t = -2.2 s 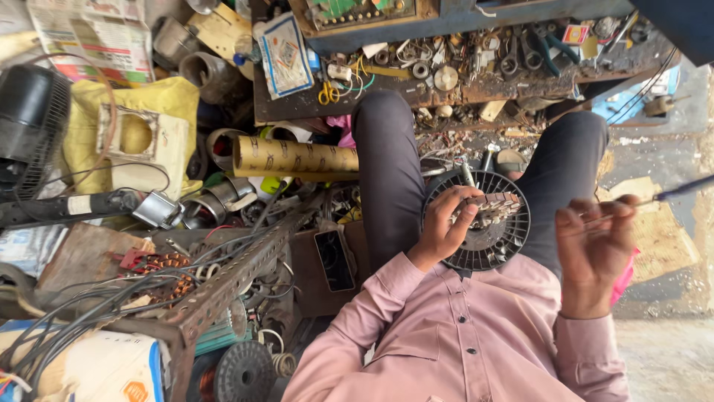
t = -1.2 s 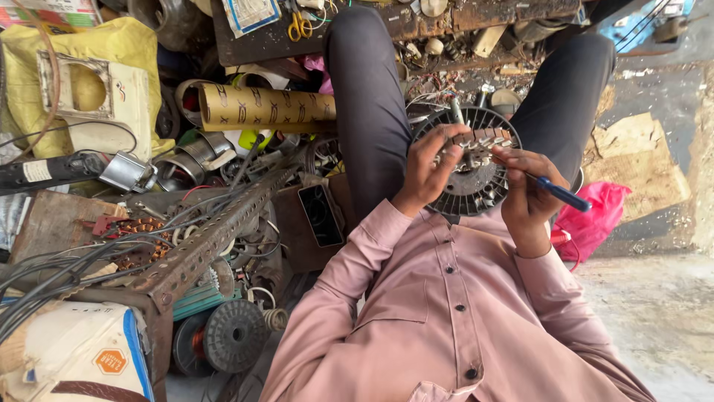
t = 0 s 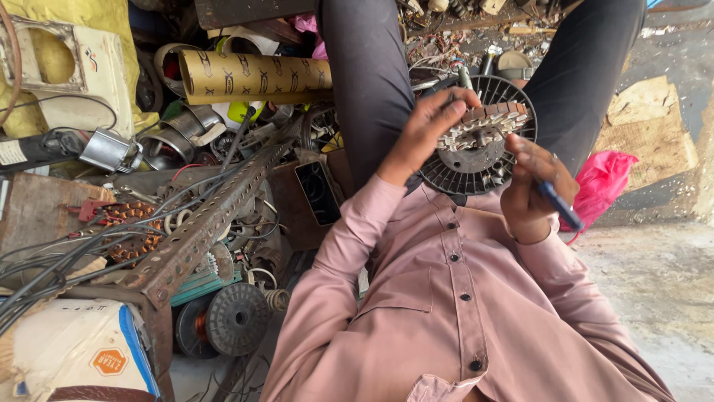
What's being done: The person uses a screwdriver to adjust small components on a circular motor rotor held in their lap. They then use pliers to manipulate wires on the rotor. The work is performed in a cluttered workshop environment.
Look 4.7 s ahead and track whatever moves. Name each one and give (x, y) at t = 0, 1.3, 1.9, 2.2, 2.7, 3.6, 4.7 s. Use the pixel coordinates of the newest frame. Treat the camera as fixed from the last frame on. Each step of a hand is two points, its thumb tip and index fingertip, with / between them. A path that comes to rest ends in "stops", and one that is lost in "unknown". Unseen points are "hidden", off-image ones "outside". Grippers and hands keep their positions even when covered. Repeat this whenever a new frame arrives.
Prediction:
blue-handled screwdriver: (542, 186) (527, 182) (512, 178) (501, 174) (510, 190) (513, 192) (522, 190)
left hand: (464, 105)/(478, 103) (486, 56)/(480, 62) (481, 104)/(501, 99) (482, 119)/(488, 93) (476, 126)/(482, 93) (475, 130)/(479, 95) (475, 130)/(478, 105)
right hand: (524, 160)/(524, 154) (512, 148)/(508, 152) (500, 142)/(495, 143) (485, 143)/(486, 141) (493, 159)/(493, 159) (495, 159)/(495, 161) (499, 157)/(501, 160)

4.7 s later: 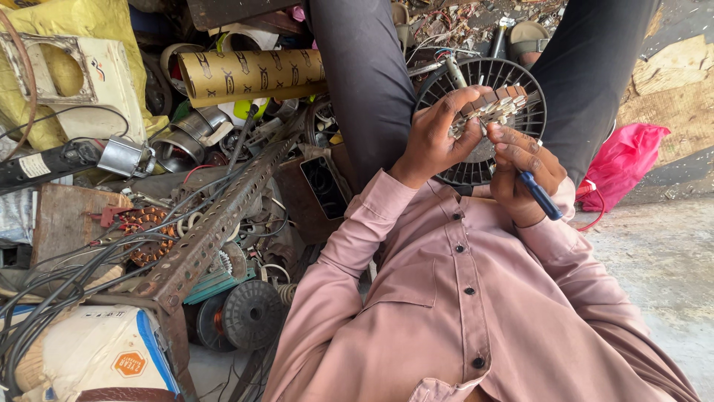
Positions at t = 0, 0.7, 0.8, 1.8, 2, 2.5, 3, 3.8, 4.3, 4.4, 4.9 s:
blue-handled screwdriver: (527, 176) (510, 171) (512, 170) (525, 187) (543, 183) (537, 180) (521, 165) (519, 173) (548, 184) (542, 181) (532, 176)
slotted motor rotor with shaft: (486, 109) (486, 110) (486, 109) (483, 113) (483, 115) (492, 110) (487, 108) (483, 110) (484, 115) (478, 116) (475, 119)
left hand: (475, 116)/(474, 90) (478, 120)/(470, 96) (476, 119)/(469, 94) (462, 101)/(470, 88) (469, 108)/(483, 79) (473, 104)/(488, 86) (467, 107)/(484, 89) (473, 116)/(475, 90) (469, 115)/(478, 92) (447, 90)/(467, 81) (447, 76)/(453, 53)
right hand: (500, 143)/(502, 146) (486, 136)/(483, 138) (486, 136)/(486, 138) (505, 148)/(502, 149) (519, 147)/(519, 147) (514, 143)/(510, 145) (500, 127)/(496, 130) (497, 140)/(497, 139) (519, 145)/(518, 144) (517, 143)/(515, 142) (502, 141)/(501, 139)

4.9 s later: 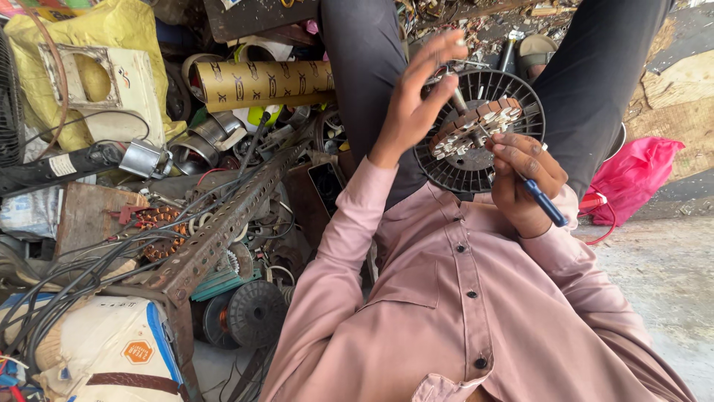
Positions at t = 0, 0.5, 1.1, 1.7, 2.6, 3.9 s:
blue-handled screwdriver: (529, 183) (490, 179) (503, 180) (508, 177) (517, 171) (502, 157)
left hand: (448, 83)/(454, 62) (462, 121)/(456, 87) (449, 113)/(458, 95) (460, 105)/(465, 93) (465, 99)/(458, 98) (460, 108)/(464, 106)
right hand: (501, 148)/(499, 146) (474, 142)/(471, 139) (480, 145)/(477, 146) (480, 140)/(477, 139) (485, 136)/(482, 137) (480, 125)/(469, 125)

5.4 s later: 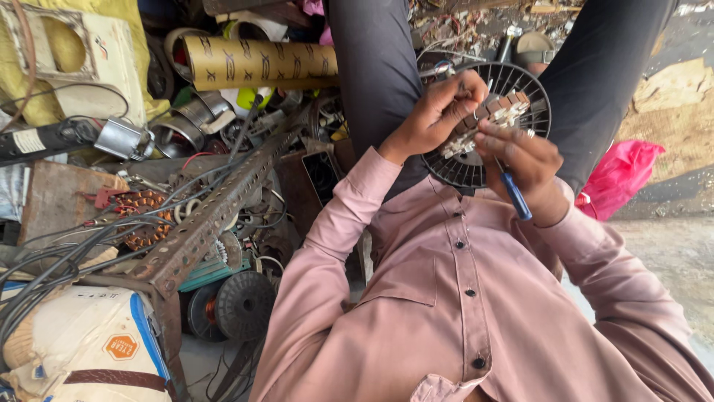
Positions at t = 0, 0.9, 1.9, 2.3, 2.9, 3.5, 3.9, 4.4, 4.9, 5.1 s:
blue-handled screwdriver: (504, 175) (552, 191) (530, 155) (544, 177) (525, 182) (525, 176) (528, 177) (537, 192) (540, 170) (559, 144)
left hand: (479, 102)/(477, 100) (486, 83)/(496, 46) (468, 113)/(480, 95) (483, 124)/(488, 93) (486, 119)/(478, 78) (482, 128)/(486, 96) (476, 105)/(475, 97) (454, 56)/(466, 49) (475, 107)/(480, 91) (479, 105)/(480, 92)
right hand: (483, 141)/(482, 137) (522, 155)/(523, 151) (494, 126)/(498, 121) (511, 137)/(512, 134) (498, 141)/(502, 139) (498, 135)/(498, 132) (495, 142)/(497, 137) (506, 156)/(509, 152) (507, 138)/(505, 133) (515, 125)/(508, 123)

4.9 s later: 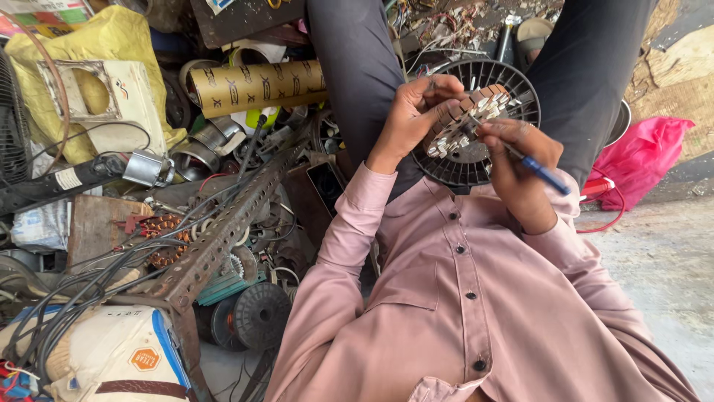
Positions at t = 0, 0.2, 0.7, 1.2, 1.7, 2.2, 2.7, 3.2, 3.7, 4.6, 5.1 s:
blue-handled screwdriver: (525, 161) (543, 133) (526, 176) (530, 176) (533, 143) (531, 179) (524, 173) (517, 179) (488, 188) (530, 175) (512, 169)
left hand: (458, 104)/(461, 88) (461, 101)/(461, 89) (447, 85)/(455, 83) (467, 115)/(471, 87) (455, 127)/(446, 103) (465, 123)/(452, 87) (427, 69)/(424, 43) (451, 119)/(443, 76) (444, 118)/(447, 96) (446, 121)/(418, 99) (435, 127)/(428, 99)
right hand: (488, 132)/(486, 127) (497, 118)/(490, 116) (491, 143)/(491, 137) (491, 141)/(491, 135) (488, 125)/(483, 122) (491, 146)/(492, 142) (478, 142)/(479, 137) (479, 144)/(477, 140) (463, 147)/(463, 143) (523, 159)/(493, 142) (468, 139)/(479, 138)

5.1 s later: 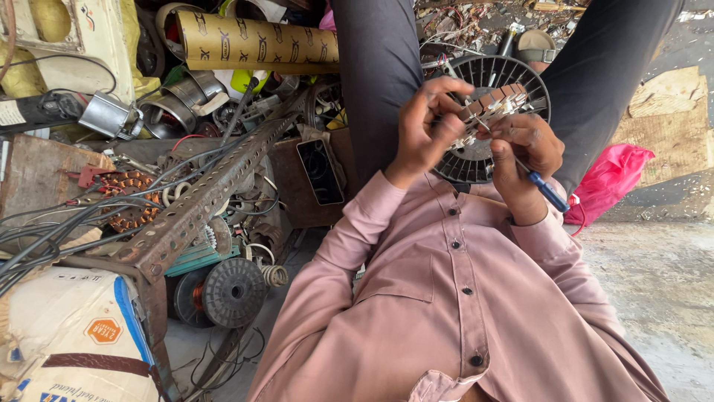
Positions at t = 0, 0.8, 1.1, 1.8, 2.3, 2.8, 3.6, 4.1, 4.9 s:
blue-handled screwdriver: (531, 175) (513, 181) (537, 198) (550, 165) (559, 158) (557, 189) (513, 179) (540, 182) (504, 180)
left hand: (459, 120)/(457, 89) (470, 102)/(459, 103) (445, 63)/(454, 63) (483, 101)/(496, 81) (477, 119)/(474, 93) (477, 111)/(461, 80) (474, 117)/(456, 98) (477, 109)/(462, 96) (475, 121)/(465, 95)
right hand: (493, 138)/(501, 139) (474, 133)/(482, 133) (502, 149)/(511, 152) (494, 129)/(515, 131) (512, 116)/(516, 139) (518, 141)/(524, 159) (490, 121)/(492, 136) (512, 142)/(511, 147) (473, 123)/(485, 133)

